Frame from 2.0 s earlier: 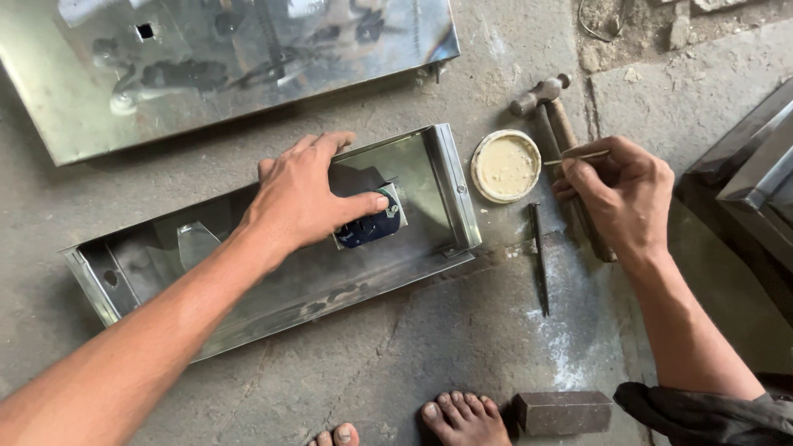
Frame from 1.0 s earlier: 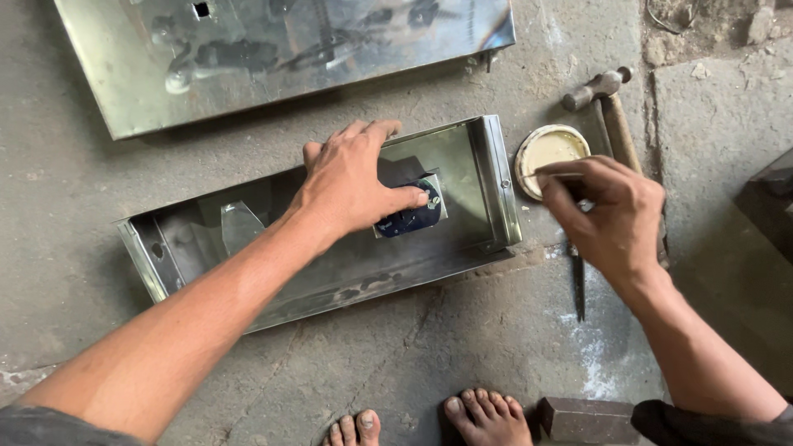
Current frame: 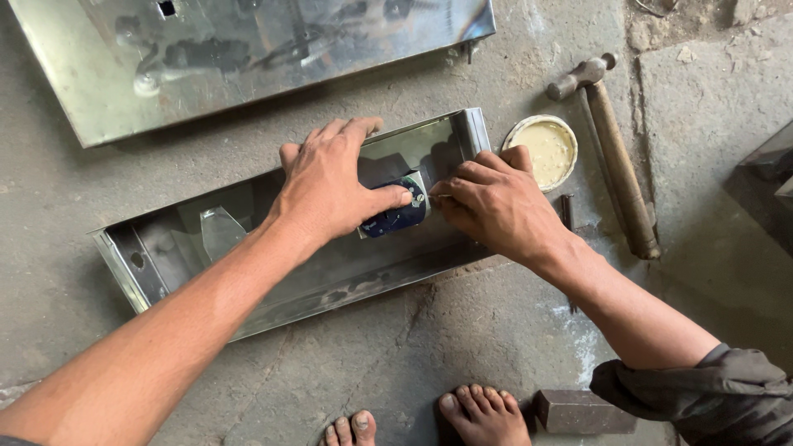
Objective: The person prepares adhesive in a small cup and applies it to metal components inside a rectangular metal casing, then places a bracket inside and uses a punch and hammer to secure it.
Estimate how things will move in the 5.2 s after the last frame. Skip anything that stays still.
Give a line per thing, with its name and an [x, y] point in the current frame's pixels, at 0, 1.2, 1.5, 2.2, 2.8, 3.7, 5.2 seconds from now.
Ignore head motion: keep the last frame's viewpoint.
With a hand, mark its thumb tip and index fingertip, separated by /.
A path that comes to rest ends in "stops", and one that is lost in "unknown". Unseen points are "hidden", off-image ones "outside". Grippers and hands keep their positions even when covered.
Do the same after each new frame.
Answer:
thin wooden applicator stick: [442, 197] [525, 163] [442, 177] [435, 178] [436, 179] [573, 135] [564, 159]
left hand: [406, 205]/[373, 126] [405, 202]/[370, 121] [401, 211]/[370, 123] [402, 214]/[370, 128] [401, 214]/[369, 127] [347, 318]/[316, 257] [423, 190]/[413, 110]
right hand: [444, 213]/[438, 192] [517, 167]/[520, 158] [442, 192]/[439, 172] [435, 192]/[431, 171] [443, 188]/[442, 173] [585, 144]/[573, 133] [568, 165]/[576, 154]

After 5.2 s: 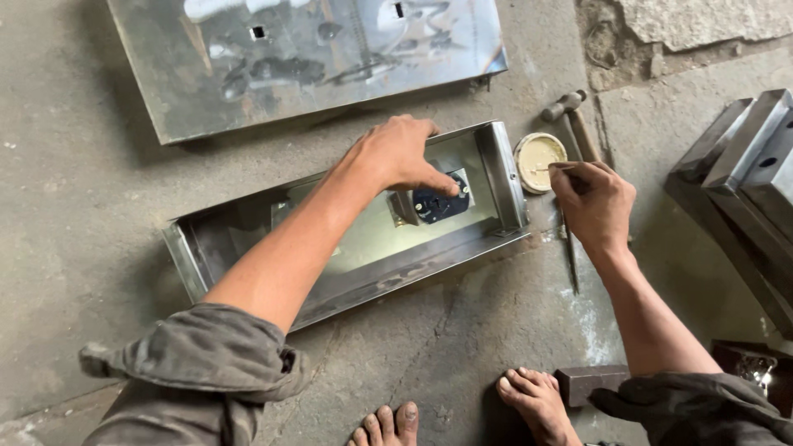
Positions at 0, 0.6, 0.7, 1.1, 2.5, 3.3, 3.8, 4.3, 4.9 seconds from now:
thin wooden applicator stick: [553, 170] [472, 226] [433, 218] [415, 209] [462, 204] [542, 159] hidden hidden hidden
left hand: [449, 194]/[432, 133] [448, 199]/[428, 151] [446, 199]/[428, 152] [447, 197]/[428, 159] [449, 195]/[430, 151] [446, 194]/[423, 149] [445, 186]/[433, 150] [449, 184]/[435, 149] [448, 184]/[435, 144]
right hand: [557, 173]/[560, 166] [477, 229]/[471, 220] [439, 227]/[434, 212] [418, 222]/[416, 204] [464, 206]/[455, 202] [550, 156]/[548, 149] [420, 202]/[421, 197] [423, 203]/[431, 204] [428, 209]/[430, 204]

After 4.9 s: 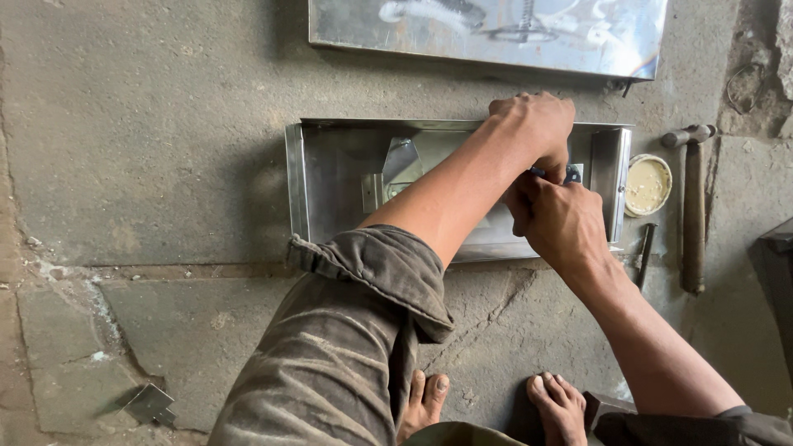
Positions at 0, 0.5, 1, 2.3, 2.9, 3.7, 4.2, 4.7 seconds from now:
thin wooden applicator stick: hidden hidden [633, 201] [650, 194] [563, 218] hidden hidden [603, 201]
left hand: [554, 183]/[549, 138] [551, 185]/[545, 139] [547, 193]/[542, 132] [545, 195]/[538, 127] [545, 192]/[541, 128] [549, 185]/[544, 134] [549, 185]/[545, 128] [541, 191]/[533, 131]
right hand: [517, 203]/[521, 198] [515, 204]/[516, 196] [637, 202]/[639, 196] [657, 196]/[655, 189] [578, 223]/[571, 211] [513, 209]/[513, 190] [513, 211]/[512, 197] [619, 207]/[610, 198]

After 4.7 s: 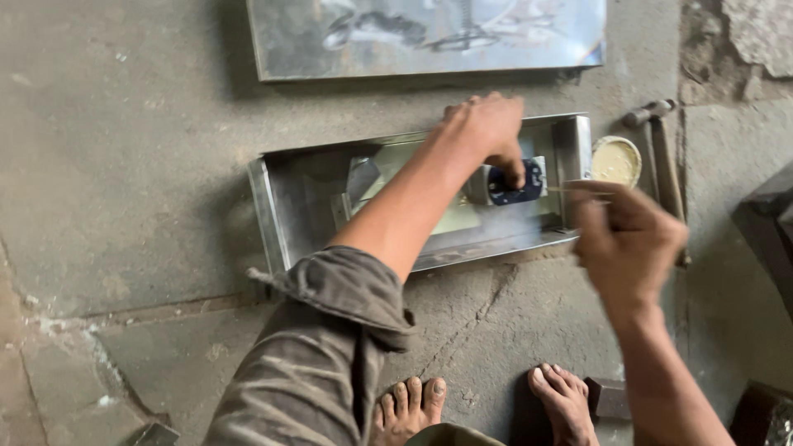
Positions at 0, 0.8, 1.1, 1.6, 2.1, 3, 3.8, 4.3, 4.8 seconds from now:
thin wooden applicator stick: [572, 190] [617, 179] [510, 200] [411, 201] [404, 202] [442, 192] [444, 192] [445, 193] [361, 200]
left hand: [516, 186]/[502, 129] [361, 196]/[328, 104] [377, 215]/[340, 114] [374, 224]/[341, 117] [376, 223]/[345, 119] [378, 225]/[348, 110] [386, 283]/[350, 208] [391, 276]/[373, 201] [371, 255]/[375, 206]
right hand: [588, 193]/[579, 186] [617, 178]/[614, 178] [535, 203]/[522, 194] [412, 209]/[411, 193] [407, 211]/[408, 198] [456, 199]/[449, 190] [617, 188]/[617, 179] [458, 202]/[452, 192] [365, 206]/[359, 194]

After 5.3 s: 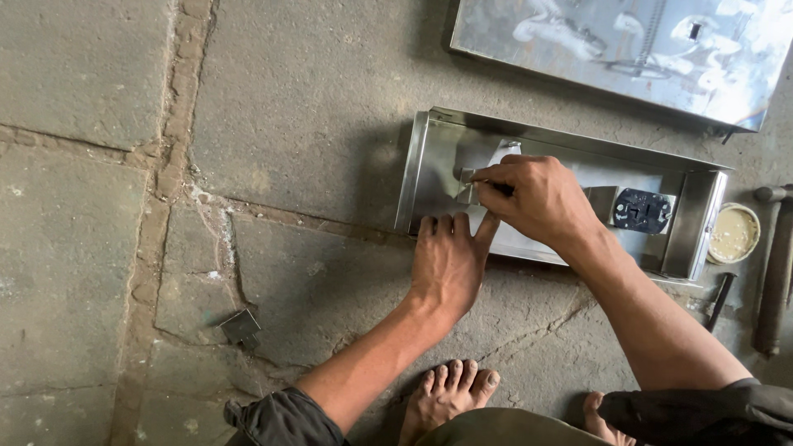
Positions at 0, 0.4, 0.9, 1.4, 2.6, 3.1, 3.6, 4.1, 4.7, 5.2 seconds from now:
thin wooden applicator stick: [475, 183] [472, 186] [471, 186] [473, 183] outside [717, 260] [721, 272] stops
silver latch bracket with pointed plate: [501, 159] [501, 159] [501, 159] [501, 159] [501, 159] [501, 159] [501, 159] [501, 159] [490, 183] [515, 178]
small bent metal bracket: [239, 327] [239, 327] [239, 327] [239, 327] hidden [360, 221] [701, 267] [543, 253] [594, 214] [615, 214]
left hand: [464, 244]/[487, 206] [462, 244]/[489, 204] [464, 247]/[487, 207] [460, 247]/[489, 203] [410, 350]/[402, 338] [355, 220]/[376, 201] [702, 256]/[702, 220] [565, 200]/[548, 151] [479, 232]/[529, 139] [500, 230]/[570, 120]
right hand: [481, 189]/[477, 176] [479, 191]/[477, 177] [479, 192]/[477, 180] [489, 189]/[486, 181] [667, 352]/[652, 327] [721, 273]/[723, 262] [733, 284]/[711, 241] [566, 269]/[564, 229] [607, 233]/[605, 212] [625, 237]/[624, 207]

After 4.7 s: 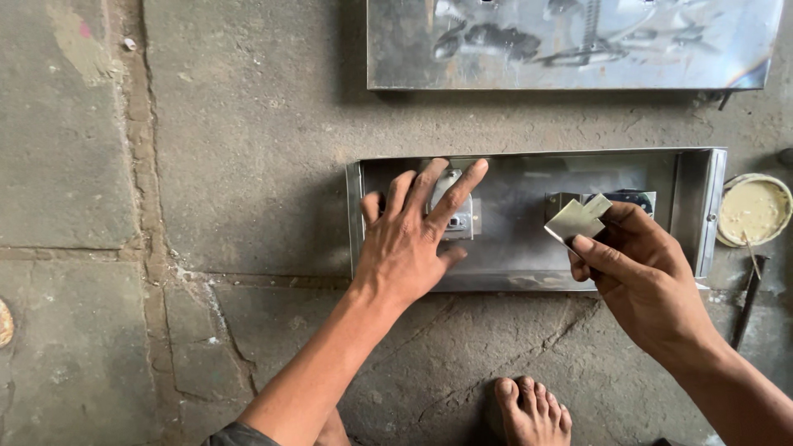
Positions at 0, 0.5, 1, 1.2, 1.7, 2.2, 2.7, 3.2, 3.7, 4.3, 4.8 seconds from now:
silver latch bracket with pointed plate: [455, 211] [466, 211] [173, 197] [183, 207] stops
small bent metal bracket: [577, 221] [599, 219] [666, 196] [627, 182] [578, 164] [573, 171] stops
left hand: [460, 256]/[475, 167] [473, 258]/[495, 155] [216, 213]/[92, 144] [327, 190]/[286, 162] [546, 177]/[539, 183] [535, 184]/[524, 190] [536, 184]/[515, 197] [541, 182]/[519, 193] stops
right hand: [592, 242]/[590, 215] [610, 246]/[607, 210] [695, 204]/[692, 191] [672, 183]/[669, 174] [591, 182]/[599, 174] [583, 182]/[592, 176] [579, 181]/[593, 178] [581, 185]/[593, 183] stops

